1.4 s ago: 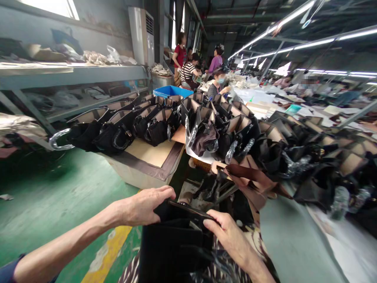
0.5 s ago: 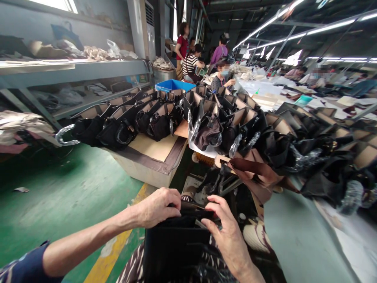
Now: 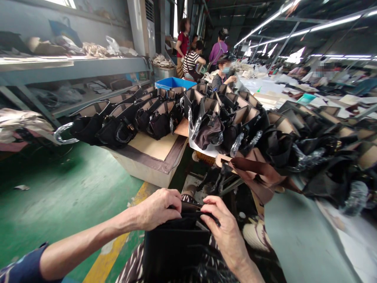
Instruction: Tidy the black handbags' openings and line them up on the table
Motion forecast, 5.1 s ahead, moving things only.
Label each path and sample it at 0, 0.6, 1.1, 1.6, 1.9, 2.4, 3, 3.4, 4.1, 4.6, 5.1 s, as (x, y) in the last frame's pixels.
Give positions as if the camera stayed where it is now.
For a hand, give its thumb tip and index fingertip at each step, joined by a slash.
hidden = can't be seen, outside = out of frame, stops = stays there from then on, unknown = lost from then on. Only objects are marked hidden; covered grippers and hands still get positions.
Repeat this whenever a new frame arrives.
black handbag: (178, 245) (179, 246) (179, 246) (176, 244) (175, 242) (177, 243) (201, 231) (215, 228) (196, 239) stops
left hand: (180, 216)/(178, 221) (182, 216)/(178, 220) (179, 211)/(174, 216) (170, 218)/(176, 202) (160, 220)/(174, 204) (168, 223)/(179, 208) (181, 186)/(189, 183) (185, 201)/(193, 183) (178, 205)/(194, 199) (188, 199)/(188, 197) (188, 195)/(187, 197)
right hand: (204, 214)/(201, 214) (203, 211)/(198, 217) (201, 210)/(201, 209) (195, 213)/(193, 214) (195, 214)/(195, 226) (199, 218)/(200, 225) (227, 221)/(223, 221) (251, 221)/(244, 214) (226, 239)/(223, 228) (229, 239)/(224, 228) (228, 239)/(223, 234)

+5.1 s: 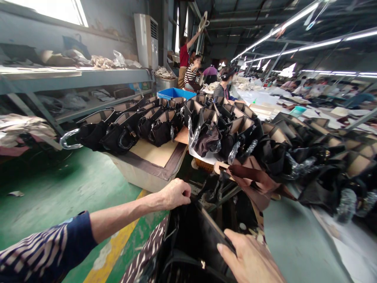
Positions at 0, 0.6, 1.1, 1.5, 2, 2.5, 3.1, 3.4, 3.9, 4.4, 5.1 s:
black handbag: (196, 246) (196, 248) (197, 249) (188, 251) (184, 246) (188, 246) (187, 243) (185, 238) (183, 231) (186, 231) (189, 230)
left hand: (187, 200)/(186, 202) (186, 200)/(196, 196) (189, 206)/(196, 210) (186, 208)/(194, 211) (187, 207)/(197, 207) (193, 206)/(192, 207) (189, 206)/(191, 208) (186, 205)/(189, 207) (183, 206)/(192, 204) (194, 210)/(189, 214) (195, 206)/(185, 210)
right hand: (226, 243)/(221, 239) (225, 238)/(227, 248) (223, 233)/(222, 241) (202, 223)/(202, 218) (197, 209)/(195, 211) (201, 223)/(199, 206) (204, 218)/(203, 226) (201, 214)/(202, 223) (197, 210)/(199, 216) (197, 217)/(200, 221) (219, 210)/(213, 210)

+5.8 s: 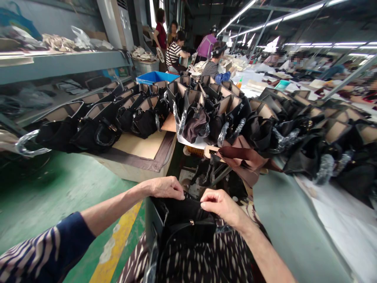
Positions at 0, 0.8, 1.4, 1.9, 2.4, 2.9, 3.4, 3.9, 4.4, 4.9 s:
black handbag: (180, 225) (177, 223) (185, 227) (182, 227) (182, 224) (186, 226) (191, 222) (196, 193) (181, 231) (178, 238)
left hand: (185, 199)/(175, 203) (186, 199)/(182, 204) (171, 199)/(176, 181) (169, 198)/(177, 196) (171, 187)/(178, 185) (177, 186)/(182, 189) (177, 193)/(178, 182) (169, 187)/(169, 178) (149, 216)/(154, 211) (151, 217)/(165, 203)
right hand: (203, 207)/(203, 210) (190, 200)/(191, 206) (203, 211)/(211, 224) (186, 196)/(183, 190) (185, 188)/(184, 193) (185, 187)/(184, 189) (187, 180)/(185, 184) (203, 156)/(200, 159) (211, 206)/(206, 208) (207, 218)/(203, 223)

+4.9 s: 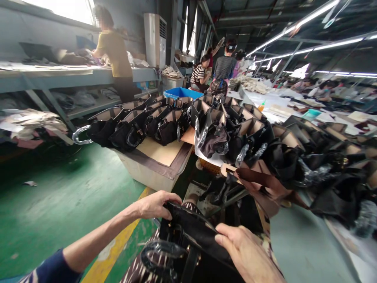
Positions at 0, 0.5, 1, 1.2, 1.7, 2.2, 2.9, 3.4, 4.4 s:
black handbag: (191, 248) (197, 255) (197, 256) (197, 256) (195, 255) (198, 259) (197, 258) (198, 258) (198, 248)
left hand: (169, 220)/(181, 210) (197, 227)/(203, 225) (191, 215)/(190, 226) (197, 230)/(194, 233) (187, 205)/(187, 212) (191, 227)/(192, 236) (186, 220)/(185, 229) (186, 229)/(190, 226) (188, 214)/(184, 218)
right hand: (223, 235)/(217, 240) (218, 230)/(215, 240) (218, 230)/(214, 238) (217, 230)/(213, 235) (216, 229)/(213, 236) (217, 228)/(212, 232) (216, 225)/(211, 227) (214, 224)/(212, 229) (213, 210)/(211, 214)

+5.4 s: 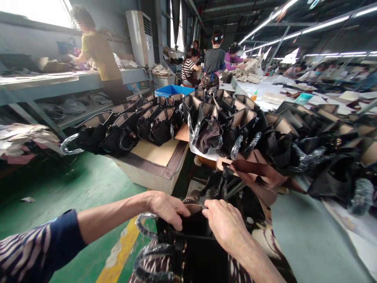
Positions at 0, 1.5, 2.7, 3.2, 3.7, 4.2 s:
left hand: (180, 229)/(184, 234) (196, 216)/(200, 213) (201, 219)/(201, 218) (181, 228)/(189, 205) (174, 215)/(178, 217) (173, 212)/(173, 218)
right hand: (209, 211)/(206, 213) (215, 214)/(218, 227) (207, 212)/(209, 221) (211, 213)/(214, 225) (212, 215)/(216, 226) (210, 213)/(218, 225)

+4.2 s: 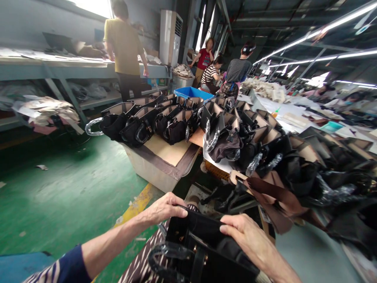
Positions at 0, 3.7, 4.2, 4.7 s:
black handbag: (200, 252) hidden hidden (206, 212)

